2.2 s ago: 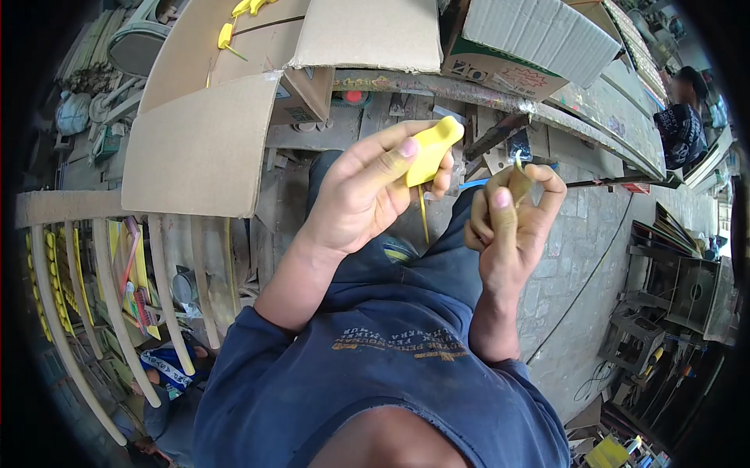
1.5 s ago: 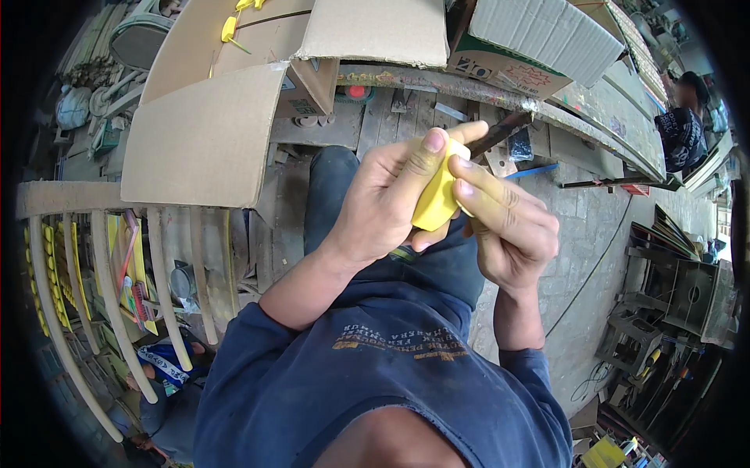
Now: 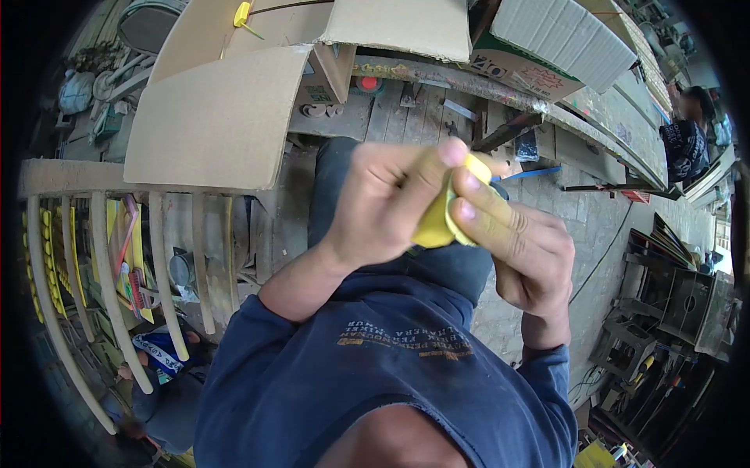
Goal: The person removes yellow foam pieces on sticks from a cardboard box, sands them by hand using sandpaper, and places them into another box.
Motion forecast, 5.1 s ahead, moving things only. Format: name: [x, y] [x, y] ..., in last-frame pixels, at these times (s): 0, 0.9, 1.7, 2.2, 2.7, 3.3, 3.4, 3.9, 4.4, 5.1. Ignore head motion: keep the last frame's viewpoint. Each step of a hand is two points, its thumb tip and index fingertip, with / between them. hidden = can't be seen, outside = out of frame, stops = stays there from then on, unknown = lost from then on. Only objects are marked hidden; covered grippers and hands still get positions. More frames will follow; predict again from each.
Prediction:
yellow foam piece on a stick: [438, 214] [463, 175] [462, 162] [444, 167] [457, 159] [466, 140] [475, 145] [476, 146] [462, 110] [461, 155]
piece of sandpaper: [459, 219] [511, 168] [510, 128] [490, 140] [499, 129] [547, 142] [527, 141] [546, 140] [590, 155] [511, 164]
left hand: [454, 156]/[484, 178] [489, 211]/[471, 177] [483, 194]/[467, 175] [470, 179]/[451, 175] [471, 169]/[458, 165] [473, 159]/[477, 139] [486, 163]/[481, 146] [491, 163]/[477, 149] [454, 118]/[470, 81] [469, 160]/[479, 131]
right hand: [487, 249]/[453, 208] [482, 178]/[512, 162] [496, 142]/[531, 154] [481, 155]/[518, 163] [489, 147]/[520, 152] [528, 127]/[556, 146] [508, 145]/[545, 155] [524, 131]/[558, 146] [597, 131]/[598, 144] [472, 177]/[515, 157]

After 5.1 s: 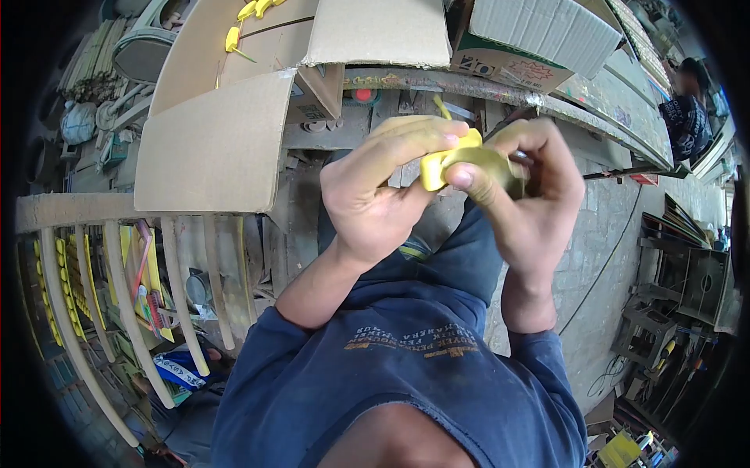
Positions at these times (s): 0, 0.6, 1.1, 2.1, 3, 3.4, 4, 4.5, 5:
yellow foam piece on a stick: [441, 163] [442, 152] [454, 156] [460, 168] [455, 152] [458, 179] [471, 166] [444, 147] [468, 175]
piece of sandpaper: [490, 166] [519, 159] [471, 145] [485, 171] [479, 161] [466, 166] [490, 203] [519, 216] [479, 210]
left hand: [452, 166]/[454, 137] [461, 166]/[424, 140] [456, 154]/[446, 142] [464, 165]/[452, 154] [459, 171]/[465, 147] [468, 193]/[471, 175] [476, 173]/[483, 165] [420, 126]/[468, 138] [449, 163]/[470, 194]
right hand: [451, 183]/[493, 159] [490, 182]/[526, 133] [490, 177]/[481, 121] [497, 191]/[480, 128] [492, 201]/[480, 145] [486, 206]/[459, 154] [501, 198]/[496, 149] [534, 227]/[520, 166] [455, 217]/[492, 194]

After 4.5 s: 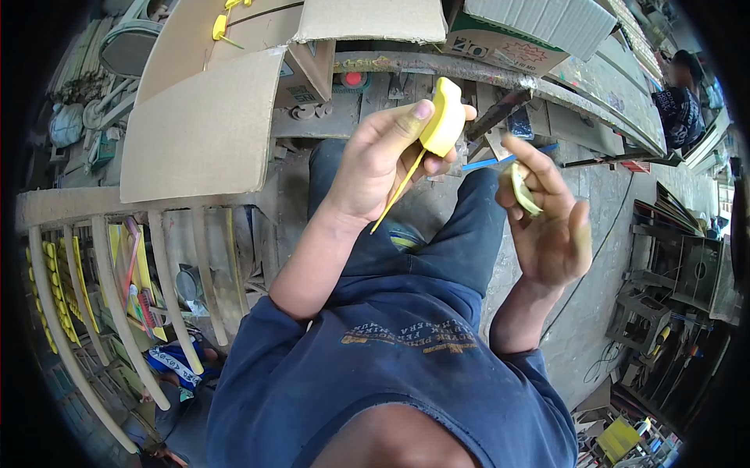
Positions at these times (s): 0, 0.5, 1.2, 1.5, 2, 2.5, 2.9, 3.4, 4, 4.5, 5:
yellow foam piece on a stick: [443, 119] [469, 146] [462, 173] [460, 166] [476, 197] [470, 180] [471, 218] [475, 203] [468, 233] [467, 276] [463, 296]
piece of sandpaper: [523, 190] [483, 182] [512, 179] [455, 196] [511, 179] [459, 214] [507, 195] [470, 237] [517, 235] [505, 244] [507, 272]
left hand: [418, 96]/[467, 111] [450, 132]/[471, 166] [457, 161]/[469, 193] [453, 156]/[454, 193] [471, 180]/[481, 214] [450, 173]/[452, 211] [462, 197]/[472, 233] [458, 204]/[464, 239] [456, 227]/[465, 248] [462, 257]/[465, 279] [461, 276]/[463, 298]
right hand: [540, 199]/[521, 139] [458, 189]/[496, 165] [493, 194]/[530, 183] [446, 210]/[483, 191] [496, 166]/[525, 174] [454, 225]/[496, 211] [490, 188]/[525, 197] [456, 249]/[502, 240] [500, 229]/[527, 230] [490, 246]/[523, 247] [485, 276]/[525, 275]

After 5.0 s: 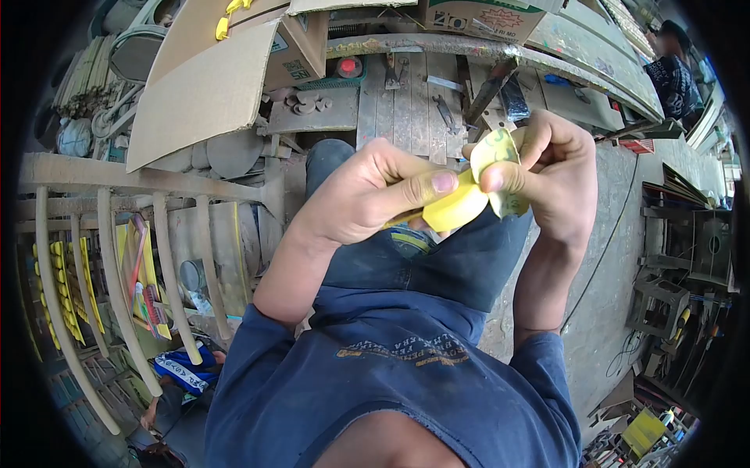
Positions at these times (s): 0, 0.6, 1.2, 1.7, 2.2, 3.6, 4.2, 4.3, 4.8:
yellow foam piece on a stick: [456, 204] [464, 167] [453, 144] [436, 127] [430, 135] [426, 158] [416, 150] [409, 158] [419, 143]
piece of sandpaper: [499, 167] [482, 186] [525, 161] [480, 130] [481, 142] [445, 150] [467, 120] [437, 147] [482, 117]
left hand: [448, 173]/[458, 211] [455, 168]/[476, 120] [450, 140]/[452, 105] [427, 106]/[442, 95] [412, 87]/[458, 116] [432, 100]/[452, 116] [406, 99]/[436, 108] [407, 98]/[439, 101] [400, 96]/[405, 68]
right hand: [475, 172]/[521, 172] [463, 203]/[514, 192] [514, 144]/[538, 151] [494, 118]/[495, 111] [507, 173]/[485, 139] [490, 187]/[435, 145] [505, 150]/[461, 115] [490, 180]/[439, 160] [461, 140]/[458, 99]

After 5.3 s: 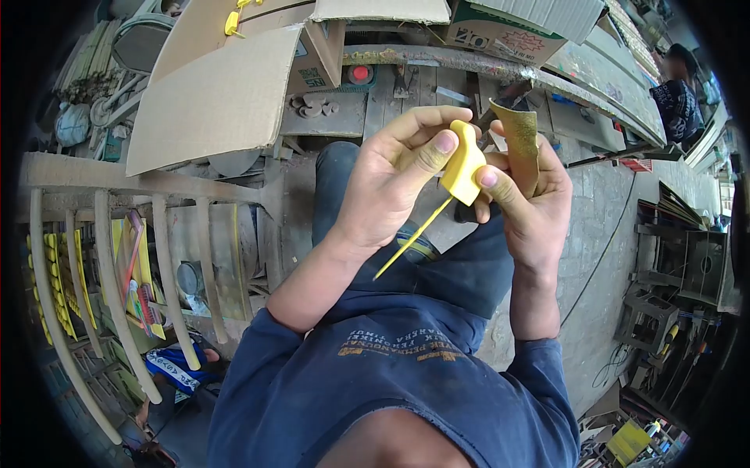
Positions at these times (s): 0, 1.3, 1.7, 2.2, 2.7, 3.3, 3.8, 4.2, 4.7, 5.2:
yellow foam piece on a stick: [463, 164] [475, 189] [480, 180] [488, 192] [492, 213] [493, 199] [475, 145] [480, 167] stops
piece of sandpaper: [520, 145] [520, 121] [526, 166] [522, 135] [505, 173] [522, 137] [492, 189] [538, 138] [513, 165] [528, 175]
left hand: [444, 134]/[458, 106] [483, 205]/[484, 177] [479, 205]/[481, 172] [481, 204]/[490, 179] [489, 222]/[497, 194] [490, 217]/[496, 187] [472, 166]/[476, 141] [463, 170]/[486, 146] [459, 165]/[490, 156] [467, 177]/[497, 163]
right hand: [481, 172]/[496, 126] [498, 125]/[533, 132] [497, 183]/[540, 158] [494, 139]/[552, 147] [478, 180]/[544, 167] [501, 141]/[542, 144] [467, 191]/[505, 160] [493, 171]/[531, 65] [478, 195]/[507, 60] [490, 207]/[511, 62]

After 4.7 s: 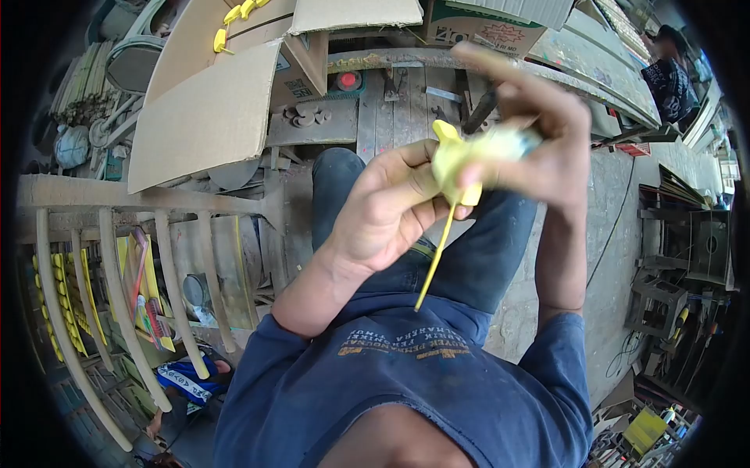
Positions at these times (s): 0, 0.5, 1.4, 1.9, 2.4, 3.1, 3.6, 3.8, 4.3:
yellow foam piece on a stick: [457, 161] [457, 156] [453, 156] [472, 155] [459, 166] [464, 161] [428, 133] [429, 126] [433, 126]
piece of sandpaper: [483, 153] [498, 162] [510, 136] [472, 198] [509, 108] [491, 157] [489, 153] [515, 154] [535, 144]
left hand: [431, 159]/[465, 148] [438, 170]/[473, 154] [446, 163]/[463, 134] [442, 157]/[480, 157] [434, 167]/[470, 152] [457, 191]/[463, 152] [404, 145]/[437, 122] [404, 134]/[424, 106] [394, 117]/[440, 109]
right hand: [450, 186]/[470, 51] [462, 197]/[472, 53] [484, 140]/[504, 86] [443, 201]/[475, 94] [477, 105]/[509, 53] [468, 150]/[511, 61] [461, 157]/[495, 77] [473, 151]/[514, 72] [508, 146]/[531, 78]

